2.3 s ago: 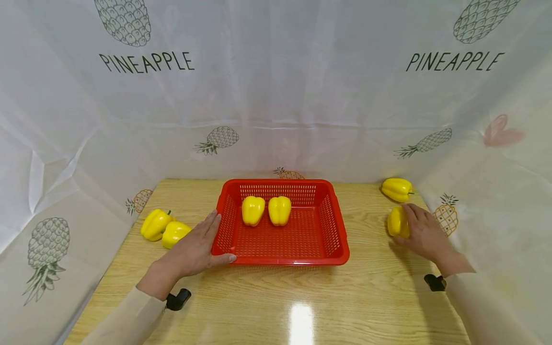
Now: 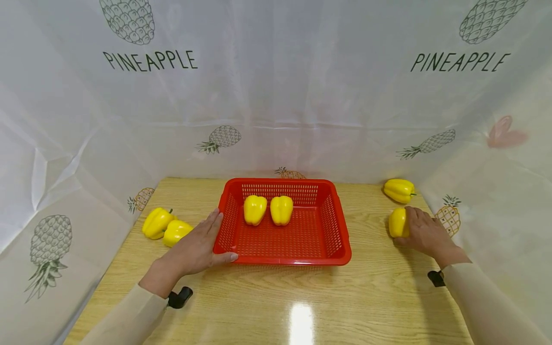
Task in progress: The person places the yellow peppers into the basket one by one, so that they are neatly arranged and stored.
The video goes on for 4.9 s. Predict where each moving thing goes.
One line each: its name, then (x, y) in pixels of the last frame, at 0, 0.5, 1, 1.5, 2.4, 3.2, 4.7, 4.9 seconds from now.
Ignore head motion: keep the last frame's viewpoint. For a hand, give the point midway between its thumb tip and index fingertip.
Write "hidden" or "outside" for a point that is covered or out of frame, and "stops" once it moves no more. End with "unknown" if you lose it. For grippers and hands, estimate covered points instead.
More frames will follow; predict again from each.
yellow bell pepper: (399, 222) (398, 221) (392, 213) (380, 204) (333, 188) (312, 204) (306, 212) (306, 212)
right hand: (406, 228) (406, 227) (400, 221) (387, 207) (338, 189) (314, 207) (310, 215) (309, 214)

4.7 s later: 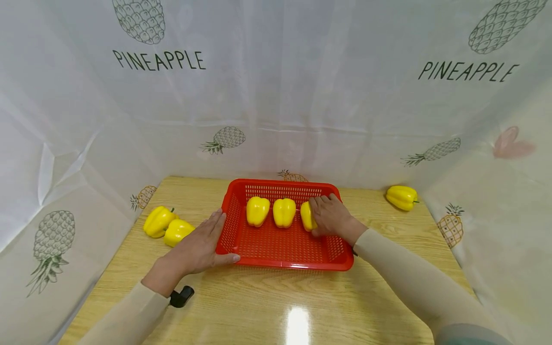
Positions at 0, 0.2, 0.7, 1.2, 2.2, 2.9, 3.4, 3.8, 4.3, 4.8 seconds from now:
right hand: (313, 218) (312, 217) (310, 216) (310, 217) (311, 207) (363, 187) (390, 195) (403, 197) (405, 197) (406, 204)

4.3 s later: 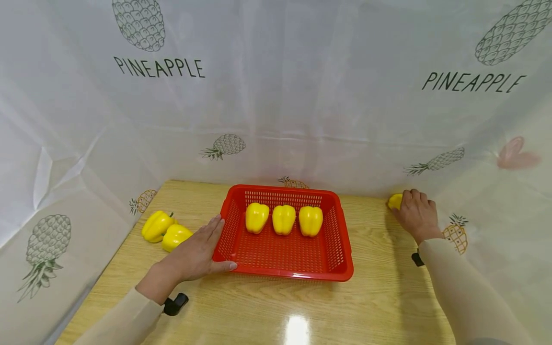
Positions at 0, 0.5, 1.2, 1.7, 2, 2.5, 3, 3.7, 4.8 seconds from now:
yellow bell pepper: (398, 202) (399, 205) (397, 210) (389, 205) (379, 210) (371, 226) stops
right hand: (407, 205) (407, 212) (409, 212) (400, 205) (389, 209) (379, 223) (379, 223) (375, 222) (377, 228)

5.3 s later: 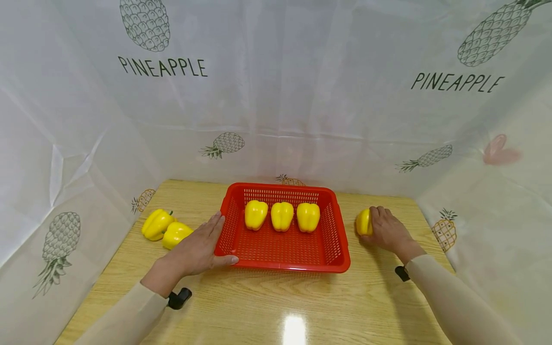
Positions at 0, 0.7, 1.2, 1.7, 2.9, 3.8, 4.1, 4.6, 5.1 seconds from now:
yellow bell pepper: (365, 222) (362, 212) (353, 207) (333, 205) (265, 227) (251, 238) (250, 239) stops
right hand: (372, 227) (369, 216) (359, 211) (338, 208) (268, 232) (254, 243) stops

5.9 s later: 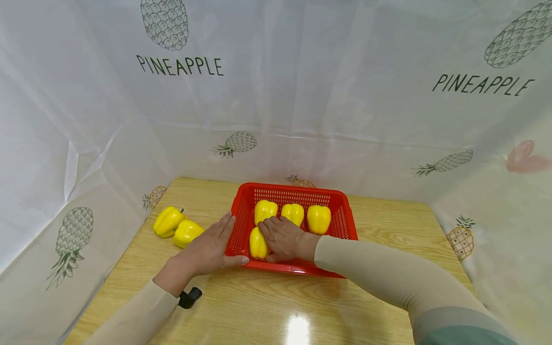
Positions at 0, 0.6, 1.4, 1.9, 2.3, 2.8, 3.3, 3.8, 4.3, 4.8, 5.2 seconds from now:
right hand: (261, 245) (262, 245) (270, 235) (297, 215) (328, 212) (350, 232) (350, 246) (347, 251) unknown

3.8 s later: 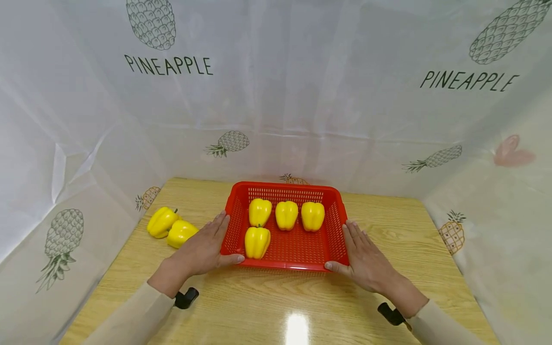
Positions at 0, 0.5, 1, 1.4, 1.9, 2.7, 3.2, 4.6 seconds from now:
yellow bell pepper: (182, 234) (182, 234) (182, 234) (182, 234) (188, 231) stops

